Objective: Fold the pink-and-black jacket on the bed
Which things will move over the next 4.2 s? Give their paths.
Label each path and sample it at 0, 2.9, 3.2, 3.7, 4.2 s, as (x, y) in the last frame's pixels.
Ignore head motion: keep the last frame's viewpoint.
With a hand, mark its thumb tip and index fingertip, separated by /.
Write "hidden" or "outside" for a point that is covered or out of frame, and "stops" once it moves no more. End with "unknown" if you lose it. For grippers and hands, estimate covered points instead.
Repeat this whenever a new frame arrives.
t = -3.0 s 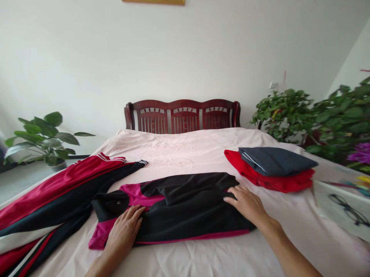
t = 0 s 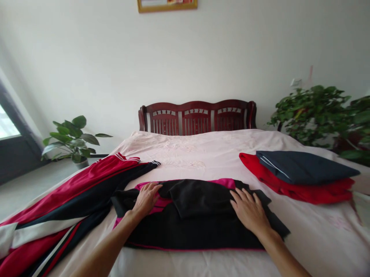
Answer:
pink-and-black jacket: (194, 214) (181, 215) (166, 214) stops
left hand: (157, 195)/(163, 187) (210, 182)/(223, 181) (164, 184)/(179, 182) (158, 191)/(161, 192) (154, 218)/(161, 211)
right hand: (233, 200)/(230, 191) (222, 177)/(218, 177) (172, 169)/(171, 173) (190, 194)/(189, 185) (184, 198)/(183, 188)

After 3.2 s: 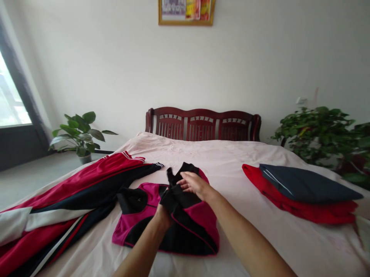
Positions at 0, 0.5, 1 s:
left hand: (170, 186)/(184, 186) (164, 193)/(166, 194) (158, 218)/(165, 213)
right hand: (180, 173)/(178, 176) (193, 199)/(192, 190) (188, 202)/(187, 192)

